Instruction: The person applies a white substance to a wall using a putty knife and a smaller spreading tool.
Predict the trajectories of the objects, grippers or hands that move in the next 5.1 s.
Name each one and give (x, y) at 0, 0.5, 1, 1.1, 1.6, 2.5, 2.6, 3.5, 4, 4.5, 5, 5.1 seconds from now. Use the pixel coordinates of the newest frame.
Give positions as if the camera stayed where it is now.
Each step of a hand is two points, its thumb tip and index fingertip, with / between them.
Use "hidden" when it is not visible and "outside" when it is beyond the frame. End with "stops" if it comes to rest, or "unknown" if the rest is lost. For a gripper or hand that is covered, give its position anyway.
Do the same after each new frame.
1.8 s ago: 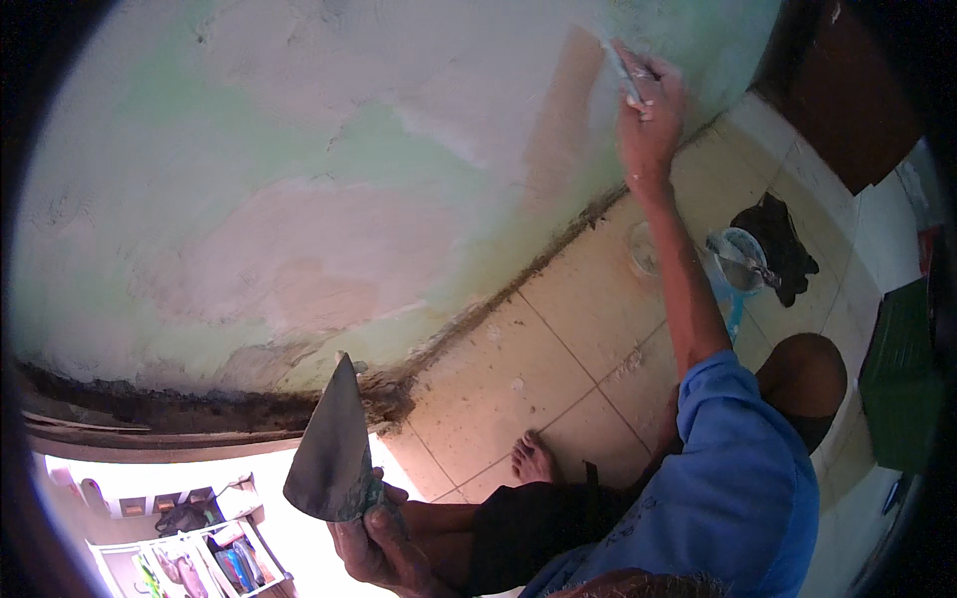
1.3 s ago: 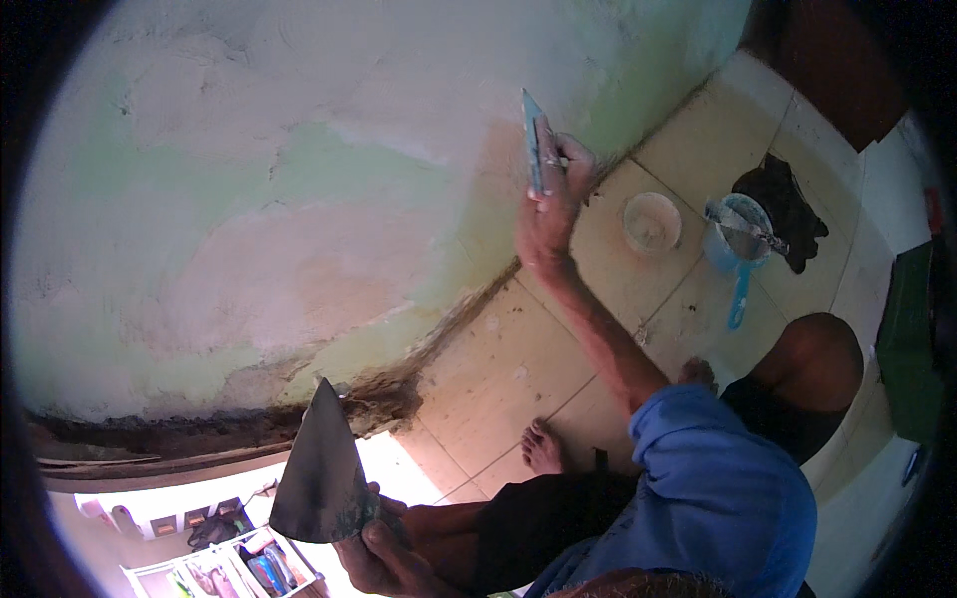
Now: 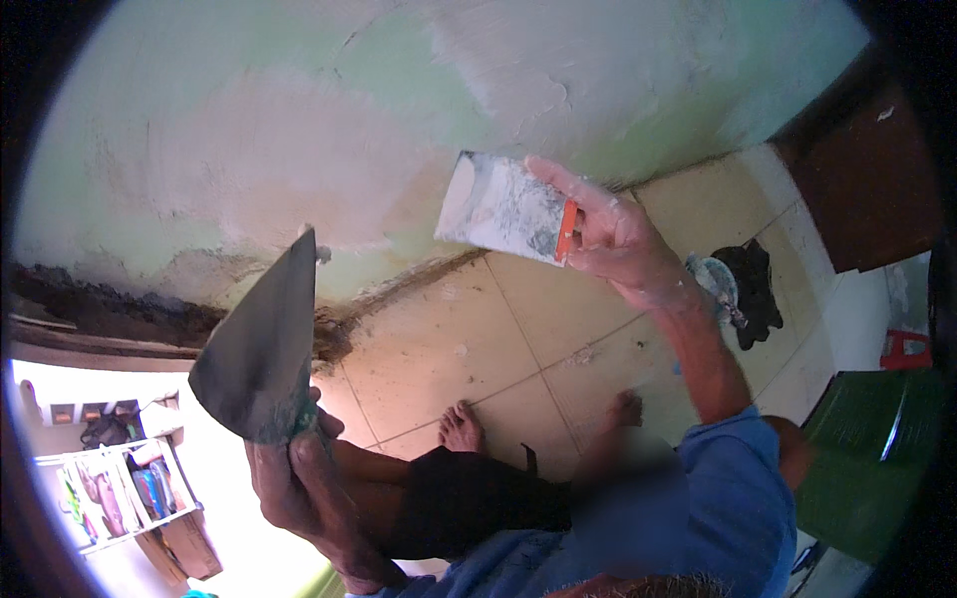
small rectangular spreader with orange grip: (508, 209) (620, 208) (516, 151) (517, 143) (589, 105) (538, 110) (559, 93) (519, 127) (662, 20) (517, 98) outside (711, 25)
wide metal putty knife with teal handle: (266, 359) (323, 337) (313, 343) (316, 337) (326, 326) (331, 334) (332, 334) (381, 309) (382, 316) (386, 325) (379, 326) (374, 331)
left hand: (293, 435)/(297, 395) (338, 417)/(333, 381) (339, 414)/(339, 387) (341, 409)/(341, 383) (348, 397)/(344, 374) (354, 408)/(356, 378) (353, 406)/(357, 377) (390, 390)/(388, 362) (391, 403)/(387, 369) (395, 409)/(387, 374) stops
right hand: (558, 240)/(536, 167) (639, 222)/(635, 202) (540, 163)/(550, 155) (545, 151)/(557, 144) (603, 107)/(621, 113) (566, 118)/(574, 108) (585, 96)/(597, 85) (554, 133)/(559, 120) (685, 29)/(691, 26) (555, 102)/(562, 91) (719, 8)/(717, 10) (714, 37)/(711, 37)

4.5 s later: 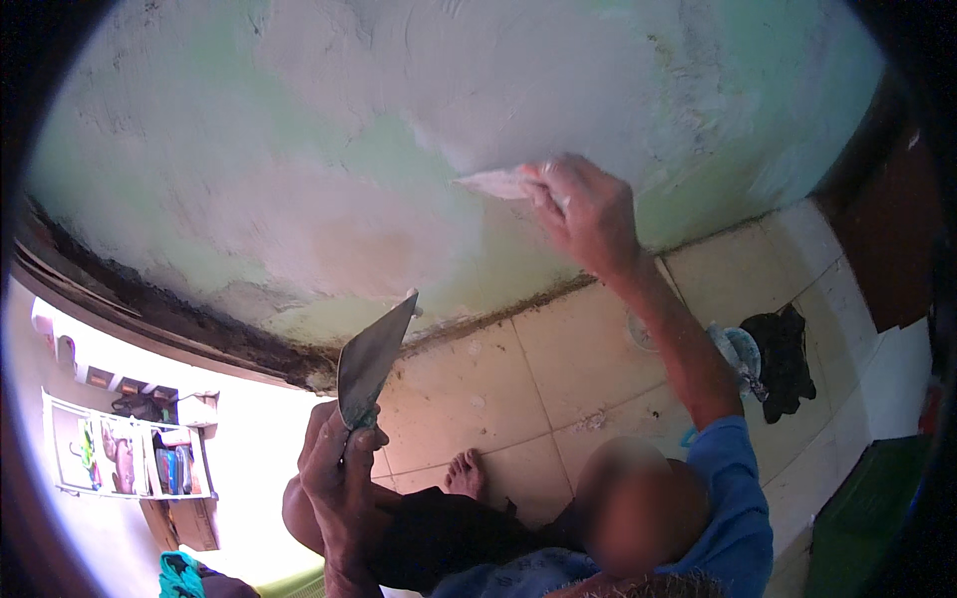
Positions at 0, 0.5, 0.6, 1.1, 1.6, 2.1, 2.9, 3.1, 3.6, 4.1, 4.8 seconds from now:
small rectangular spreader with orange grip: (501, 182) (683, 43) (694, 78) (540, 79) (551, 188) (640, 83) (584, 92) (710, 48) (500, 290) (562, 322) (566, 285)
wide metal putty knife with teal handle: (369, 368) (363, 367) (358, 370) (359, 368) (356, 368) (340, 367) (347, 364) (357, 362) (452, 350) (425, 315) (463, 329)
left hand: (364, 430)/(367, 404) (357, 428)/(362, 402) (357, 430)/(362, 402) (358, 428)/(361, 402) (352, 431)/(359, 406) (338, 430)/(350, 409) (344, 426)/(357, 411) (356, 423)/(367, 407) (424, 379)/(440, 383) (395, 349)/(420, 349) (435, 360)/(455, 361)
right hand: (536, 183)/(541, 173) (697, 57)/(701, 60) (696, 91)/(697, 92) (558, 72)/(574, 50) (584, 182)/(594, 166) (665, 89)/(680, 78) (616, 96)/(634, 81) (761, 81)/(768, 70) (514, 264)/(494, 248) (590, 319)/(602, 316) (598, 262)/(598, 220)

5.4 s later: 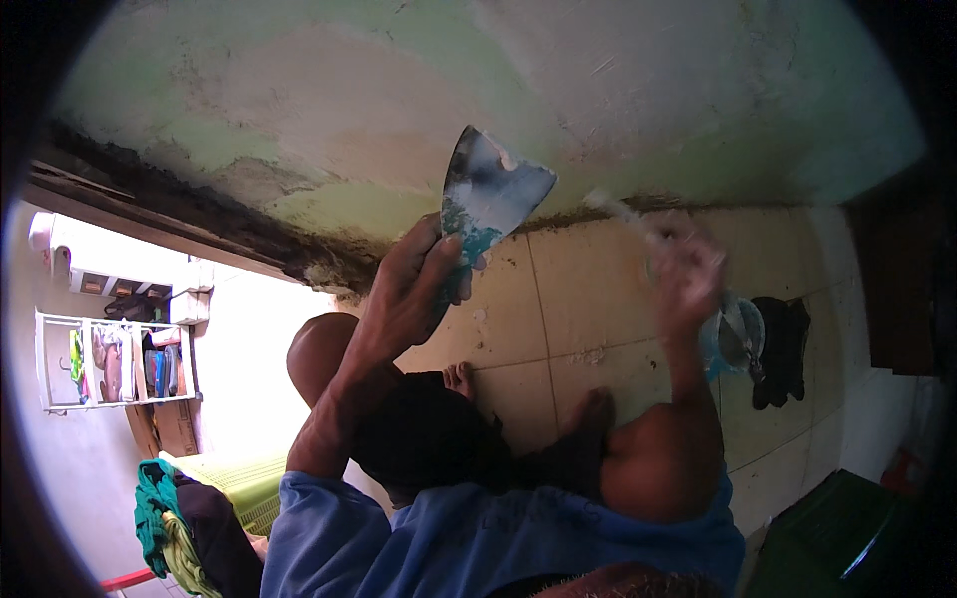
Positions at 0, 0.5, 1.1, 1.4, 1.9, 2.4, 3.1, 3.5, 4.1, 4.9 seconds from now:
small rectangular spreader with orange grip: (628, 218) (628, 237) (625, 170) (644, 149) (742, 130) (608, 135) (742, 116) (587, 152) (779, 104) (747, 78)
wide metal putty knife with teal handle: (486, 199) (525, 244) (493, 254) (490, 278) (491, 301) (460, 309) (466, 314) (493, 320) (492, 328) (479, 323)
left hand: (455, 233)/(475, 248) (486, 286)/(501, 252) (447, 307)/(464, 264) (442, 326)/(464, 279) (437, 344)/(462, 295) (409, 353)/(433, 309) (417, 354)/(441, 312) (433, 362)/(459, 316) (430, 373)/(454, 323) (425, 365)/(453, 320)
right hand: (652, 239)/(664, 231) (657, 249)/(669, 257) (633, 182)/(645, 179) (659, 157)/(675, 166) (753, 141)/(759, 147) (631, 146)/(645, 140) (761, 133)/(763, 125) (607, 165)/(616, 160) (780, 118)/(791, 121) (766, 98)/(777, 99)

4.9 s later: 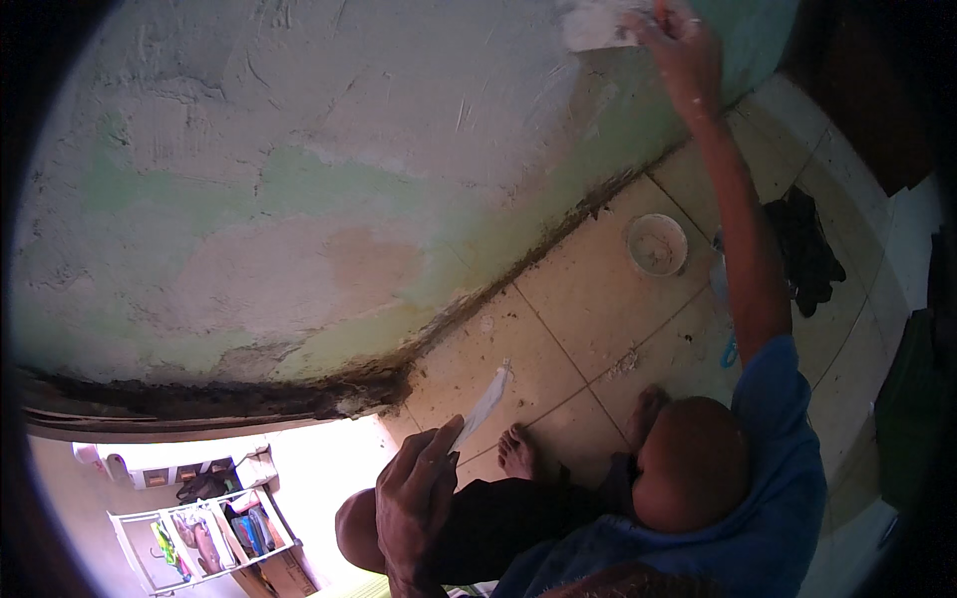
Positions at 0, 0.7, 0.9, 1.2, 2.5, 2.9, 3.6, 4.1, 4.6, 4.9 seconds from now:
small rectangular spreader with orange grip: (610, 22) (569, 89) (660, 35) (584, 164) (526, 206) (608, 98) (558, 150) (693, 36) (634, 152) (543, 281)
wide metal putty knife with teal handle: (480, 410) (454, 417) (456, 417) (464, 404) (481, 408) (483, 409) (471, 404) (443, 428) (451, 355) (489, 341)
left hand: (452, 464)/(453, 420) (435, 458)/(438, 422) (439, 454)/(443, 418) (437, 455)/(441, 418) (454, 464)/(450, 421) (452, 466)/(450, 424) (444, 460)/(444, 422) (435, 453)/(436, 424) (434, 399)/(447, 383) (466, 380)/(480, 370)
right hand: (639, 29)/(650, 22) (586, 88)/(601, 74) (683, 52)/(680, 45) (603, 162)/(612, 152) (553, 202)/(553, 199) (619, 95)/(634, 87) (581, 142)/(591, 133) (708, 41)/(717, 37) (652, 145)/(637, 121) (536, 255)/(508, 231)

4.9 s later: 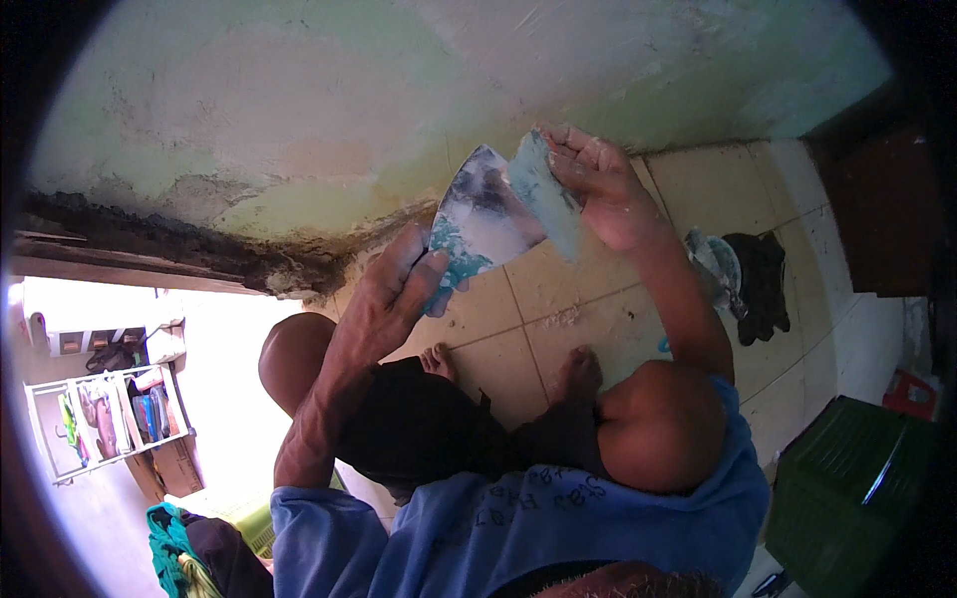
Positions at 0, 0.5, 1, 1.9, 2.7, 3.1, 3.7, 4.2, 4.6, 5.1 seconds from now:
small rectangular spreader with orange grip: (544, 190) (615, 154) (535, 209) (701, 94) (682, 125) hidden hidden hidden hidden hidden
wide metal putty knife with teal handle: (477, 224) (456, 188) (487, 214) (432, 232) (436, 223) (460, 230) (446, 224) (472, 217) (461, 211) (465, 209)
left hand: (442, 254)/(454, 253) (426, 218)/(445, 225) (472, 242)/(476, 252) (403, 268)/(412, 278) (400, 273)/(409, 278) (418, 283)/(425, 279) (398, 281)/(411, 284) (420, 270)/(431, 268) (414, 272)/(417, 255) (416, 271)/(421, 258)
right hand: (553, 160)/(525, 136) (628, 183)/(644, 177) (548, 248)/(558, 244) (720, 101)/(719, 85) (707, 140)/(710, 99) unknown

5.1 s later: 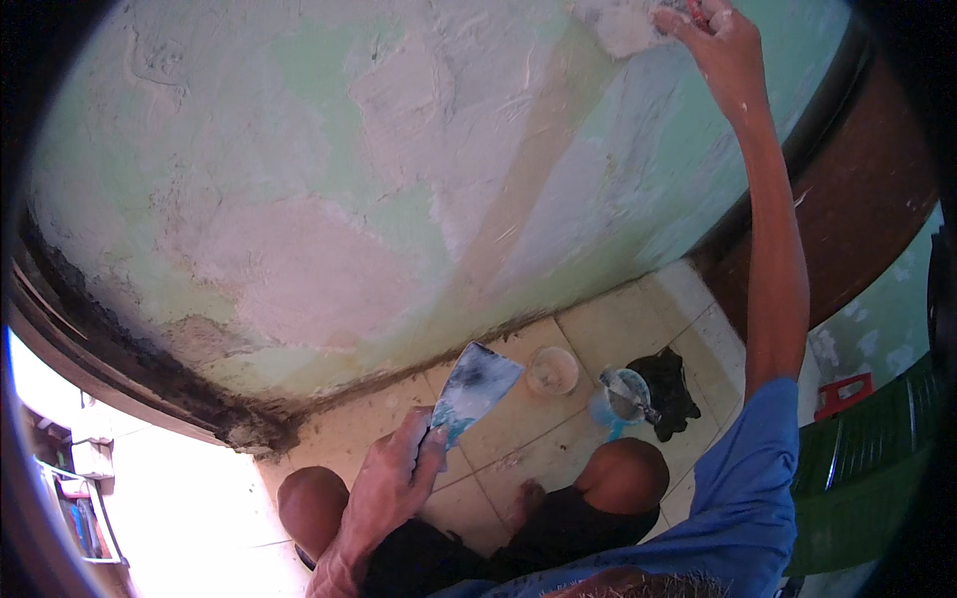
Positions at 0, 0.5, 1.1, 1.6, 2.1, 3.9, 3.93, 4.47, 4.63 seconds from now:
small rectangular spreader with orange grip: (636, 21) outside (616, 16) (670, 121) (571, 294) (579, 169) (587, 160) (500, 156) (478, 175)
wide metal putty knife with teal handle: (471, 390) (471, 385) (465, 384) (426, 381) (371, 379) (372, 382) stops
left hand: (440, 437)/(438, 427) (442, 431)/(439, 423) (432, 429)/(436, 430) (399, 428)/(407, 422) (358, 427)/(365, 423) (358, 430)/(368, 419) (357, 431)/(367, 420) (351, 436)/(363, 428) (352, 436)/(365, 428)
right hand: (654, 18)/outside outside (644, 13)/outside (696, 141)/(699, 119) (587, 319)/(593, 301) (558, 187)/(590, 142) (563, 180)/(594, 136) (486, 182)/(508, 133) (463, 207)/(480, 155)

